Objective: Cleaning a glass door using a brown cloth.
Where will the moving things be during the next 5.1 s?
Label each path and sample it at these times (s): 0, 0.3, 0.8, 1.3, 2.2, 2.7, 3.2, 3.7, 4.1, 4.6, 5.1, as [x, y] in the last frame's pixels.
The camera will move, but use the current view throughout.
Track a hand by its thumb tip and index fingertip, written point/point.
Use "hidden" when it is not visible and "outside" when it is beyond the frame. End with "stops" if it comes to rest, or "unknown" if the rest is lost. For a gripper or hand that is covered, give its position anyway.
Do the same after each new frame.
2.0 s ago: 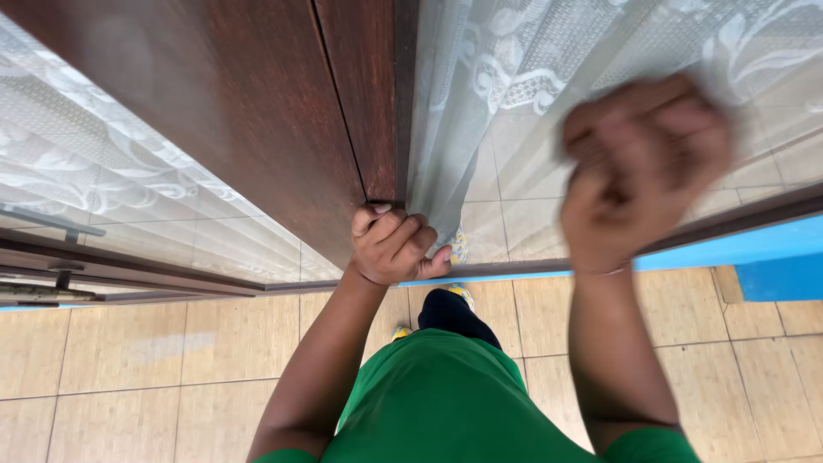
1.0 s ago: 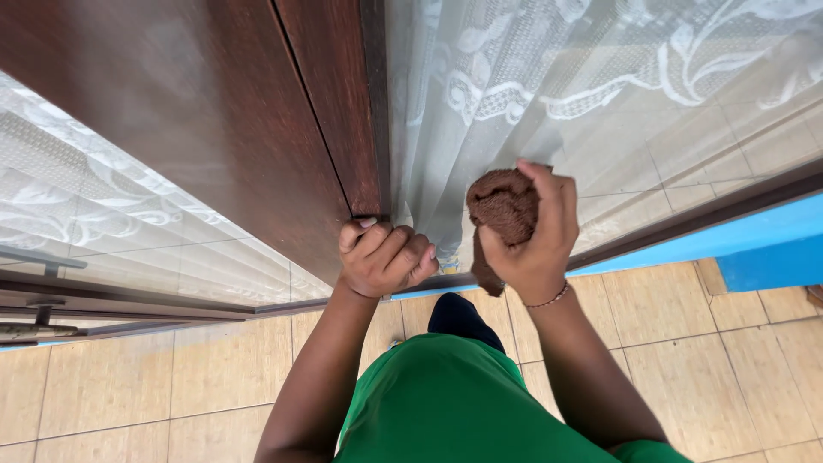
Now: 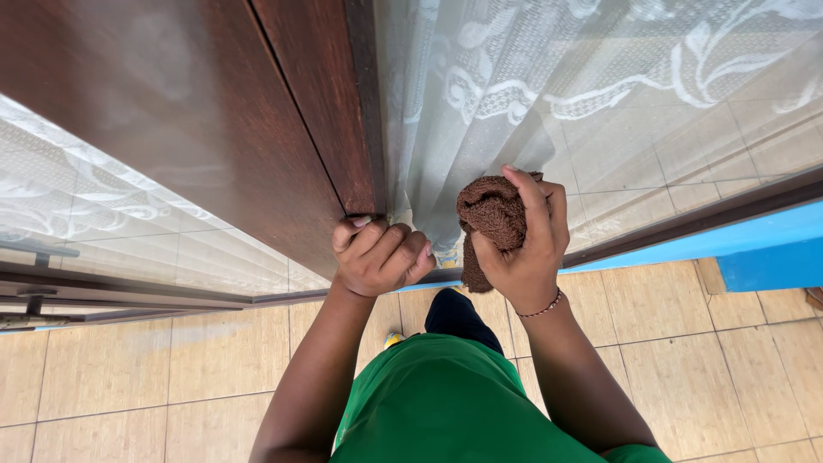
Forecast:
brown cloth: [495, 223] [497, 226] [489, 224] [493, 223] [493, 220] [514, 224] [498, 190] [645, 121] [515, 198] [551, 179] [546, 173]
right hand: [484, 220]/[506, 169] [484, 222]/[501, 175] [479, 222]/[507, 172] [483, 219]/[510, 169] [486, 213]/[505, 169] [498, 230]/[518, 178] [471, 209]/[465, 179] [618, 147]/[624, 94] [492, 216]/[484, 183] [531, 193]/[526, 157] [523, 187]/[514, 150]

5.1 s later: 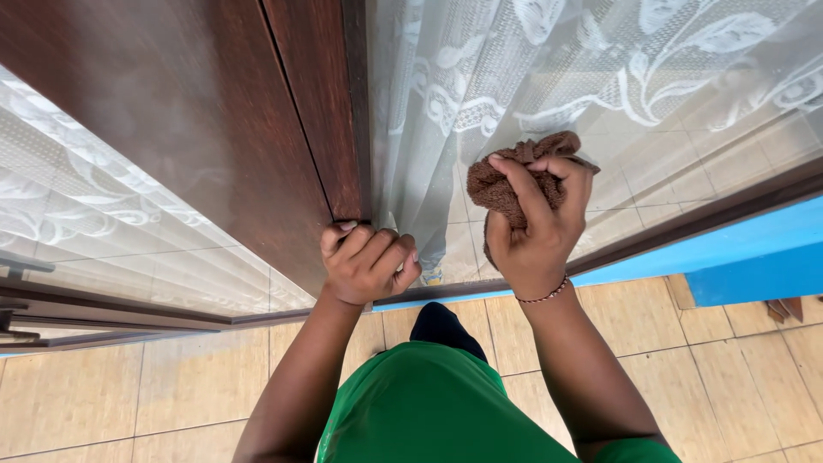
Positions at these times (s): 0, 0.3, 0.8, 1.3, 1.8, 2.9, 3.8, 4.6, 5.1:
brown cloth: [525, 183] [494, 206] [547, 159] [573, 146] [591, 172] [590, 157] [573, 210] [613, 201] [500, 231]
left hand: [407, 249]/[401, 250] [411, 252]/[403, 249] [414, 253]/[405, 248] [412, 250]/[405, 249] [411, 245]/[406, 243] [406, 245]/[401, 251] [389, 241]/[390, 232] [377, 240]/[383, 240] [377, 239]/[378, 239]
right hand: [505, 196]/[495, 162] [480, 222]/[467, 192] [518, 184]/[537, 134] [544, 155]/[568, 112] [578, 201]/[593, 136] [555, 179]/[586, 133] [564, 229]/[561, 197] [607, 213]/[620, 170] [491, 241]/[465, 228]

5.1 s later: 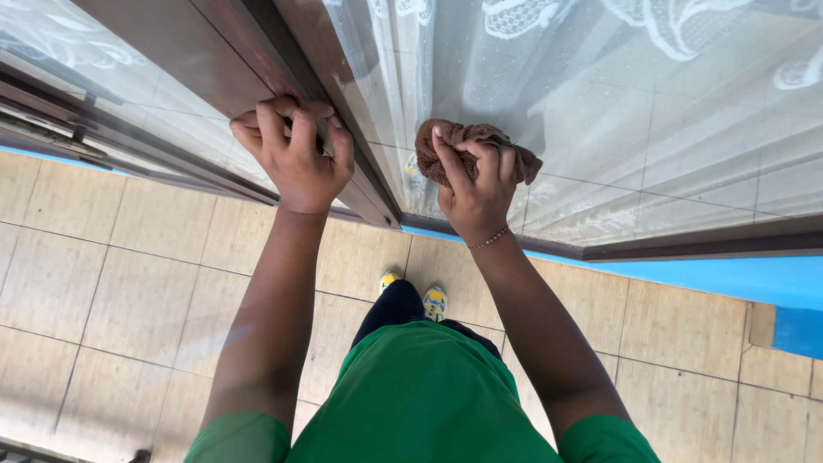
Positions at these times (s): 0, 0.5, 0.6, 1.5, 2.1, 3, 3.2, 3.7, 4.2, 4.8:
brown cloth: [471, 153] [519, 105] [496, 123] [487, 118] [458, 104] [350, 157] [345, 163] [342, 189] [340, 191] [344, 197]
left hand: [327, 119]/[324, 118] [322, 129]/[324, 119] [325, 130]/[327, 121] [330, 127]/[338, 120] [322, 120]/[334, 115] [290, 145]/[307, 143] [292, 145]/[306, 139] [281, 150]/[294, 140] [280, 153]/[291, 143] [273, 152]/[283, 143]
right hand: [457, 163]/[432, 138] [497, 121]/[509, 75] [483, 132]/[477, 99] [479, 133]/[486, 72] [454, 111]/[470, 59] [335, 171]/[331, 142] [358, 158]/[339, 120] [347, 180]/[329, 142] [345, 178]/[327, 134] [342, 180]/[333, 143]

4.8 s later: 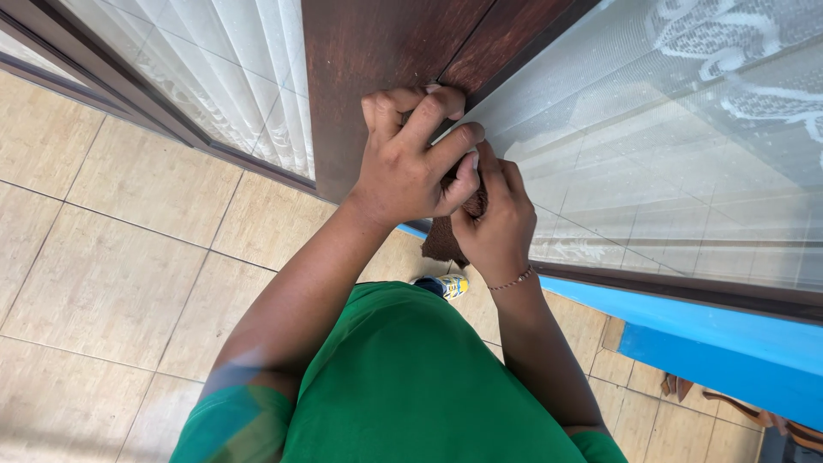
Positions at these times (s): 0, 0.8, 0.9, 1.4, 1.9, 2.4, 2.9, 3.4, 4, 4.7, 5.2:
brown cloth: [463, 206] [453, 212] [463, 208] [460, 170] [469, 179] [475, 169] [483, 170] [482, 186] [488, 192] stops
left hand: [475, 152]/[470, 139] [443, 197]/[440, 175] [455, 206]/[442, 191] [473, 201]/[475, 147] [482, 207]/[468, 138] [497, 188]/[484, 123] [502, 179]/[502, 129] [488, 186]/[490, 146] [504, 194]/[513, 152] [490, 200]/[495, 160] [493, 198]/[497, 154]
right hand: [460, 184]/[477, 144] [491, 219]/[488, 174] [514, 185]/[517, 166] [503, 172]/[504, 163] [493, 204]/[499, 170] [475, 229]/[506, 184] [468, 208]/[509, 171] [469, 214]/[498, 175] [475, 218]/[499, 185] stops

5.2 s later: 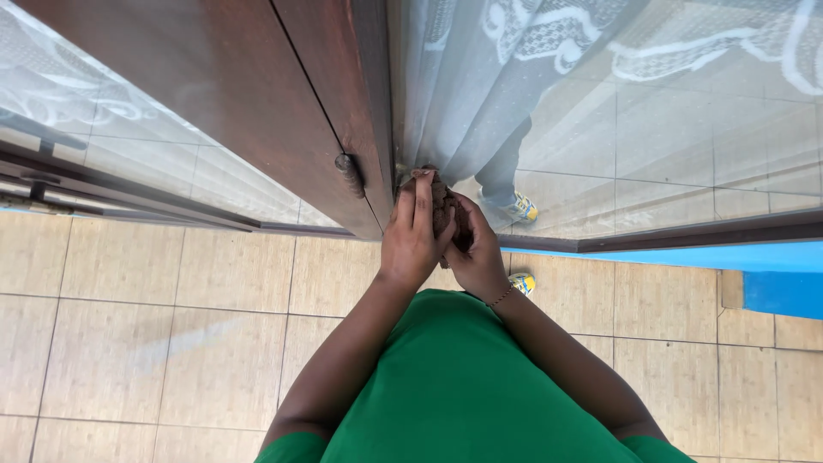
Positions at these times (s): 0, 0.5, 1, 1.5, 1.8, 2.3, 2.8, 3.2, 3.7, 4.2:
brown cloth: [438, 208] [441, 199] [443, 199] [450, 207] [453, 204] [455, 206] [457, 202] stops
left hand: [451, 207]/[430, 170] [456, 203]/[431, 163] [459, 201]/[436, 161] [464, 206]/[440, 167] [468, 204]/[441, 164] [473, 211]/[448, 167] [476, 204]/[450, 155] [479, 207]/[446, 159] [483, 206]/[455, 156] [483, 204]/[453, 153]
right hand: [440, 230]/[443, 195] [451, 223]/[456, 187] [450, 219]/[456, 186] [458, 227]/[463, 195] [461, 224]/[467, 192] [460, 235]/[461, 205] [462, 229]/[467, 193] [471, 226]/[474, 194] stops

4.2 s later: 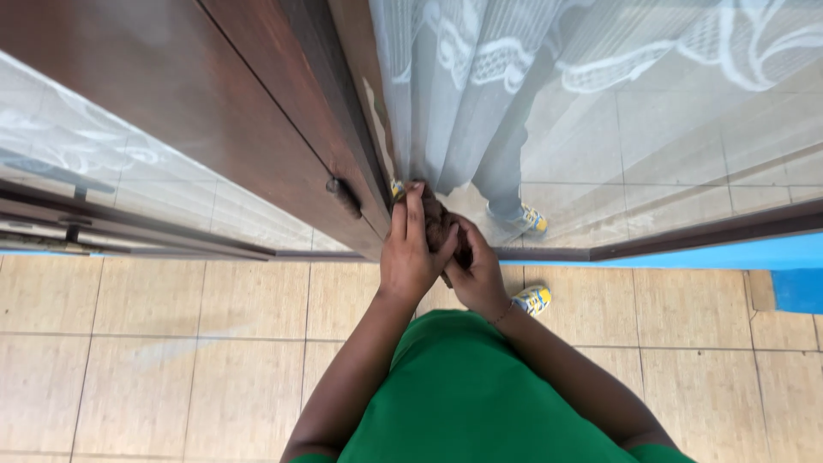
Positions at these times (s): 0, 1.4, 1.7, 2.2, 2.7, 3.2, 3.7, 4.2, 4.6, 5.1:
brown cloth: [433, 223] [433, 222] [424, 226] [430, 230] [426, 231] [427, 229] [429, 229] [428, 233] stops
left hand: [456, 225]/[418, 181] [453, 230]/[423, 184] [445, 226]/[397, 191] [446, 235]/[416, 197] [444, 235]/[406, 196] [449, 233]/[404, 190] [450, 236]/[411, 191] [447, 239]/[412, 196] [448, 242]/[413, 196] [443, 246]/[413, 201]
right hand: [443, 246]/[442, 216] [447, 245]/[441, 218] [442, 245]/[439, 216] [441, 251]/[438, 225] [439, 256]/[432, 231] [445, 250]/[438, 224] [444, 254]/[441, 227] [439, 258]/[436, 237] stops

